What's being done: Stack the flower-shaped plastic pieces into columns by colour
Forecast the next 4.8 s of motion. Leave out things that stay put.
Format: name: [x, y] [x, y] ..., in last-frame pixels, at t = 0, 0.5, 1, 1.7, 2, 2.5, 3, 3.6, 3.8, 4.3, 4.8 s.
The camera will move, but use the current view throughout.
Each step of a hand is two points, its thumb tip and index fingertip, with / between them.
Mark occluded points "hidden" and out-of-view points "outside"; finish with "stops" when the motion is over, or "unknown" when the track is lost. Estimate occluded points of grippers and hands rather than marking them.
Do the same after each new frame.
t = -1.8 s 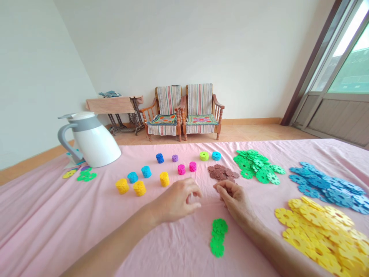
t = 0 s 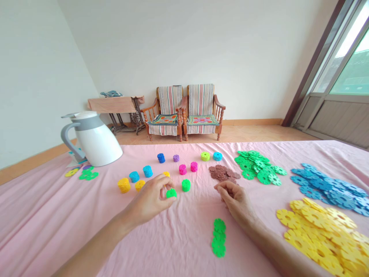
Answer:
green flower-shaped piece: [219, 249] [218, 246] [212, 242] [186, 182] [186, 182] [186, 182] [186, 182] hidden hidden hidden hidden
green flower-shaped piece: [219, 225] [219, 225] [219, 225] [219, 225] [219, 225] [219, 225] [219, 225] [187, 182] stops
left hand: [173, 198]/[175, 194] [224, 266]/[217, 246] [205, 254]/[212, 243] [184, 188]/[186, 183] [184, 185]/[185, 181] [192, 194]/[194, 191] [217, 235]/[222, 226] [186, 187]/[189, 182] [183, 184]/[185, 179] [192, 194]/[194, 192] [218, 247]/[220, 240]

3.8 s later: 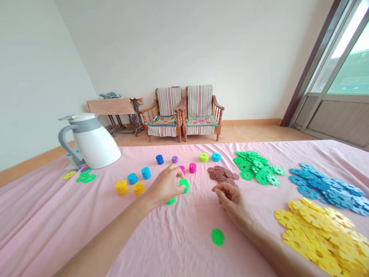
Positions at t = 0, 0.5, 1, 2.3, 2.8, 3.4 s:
green flower-shaped piece: [218, 237] [218, 237] [217, 238] [169, 194] stops
left hand: [182, 186]/[184, 181] [190, 196]/[193, 194] [216, 249]/[219, 242] [167, 197]/[167, 191] [190, 250]/[199, 253] [189, 247]/[197, 250]
right hand: [216, 191]/[212, 193] [216, 191]/[212, 193] [215, 191]/[212, 193] [216, 191]/[212, 193] [216, 191]/[212, 195] [218, 172]/[214, 171]

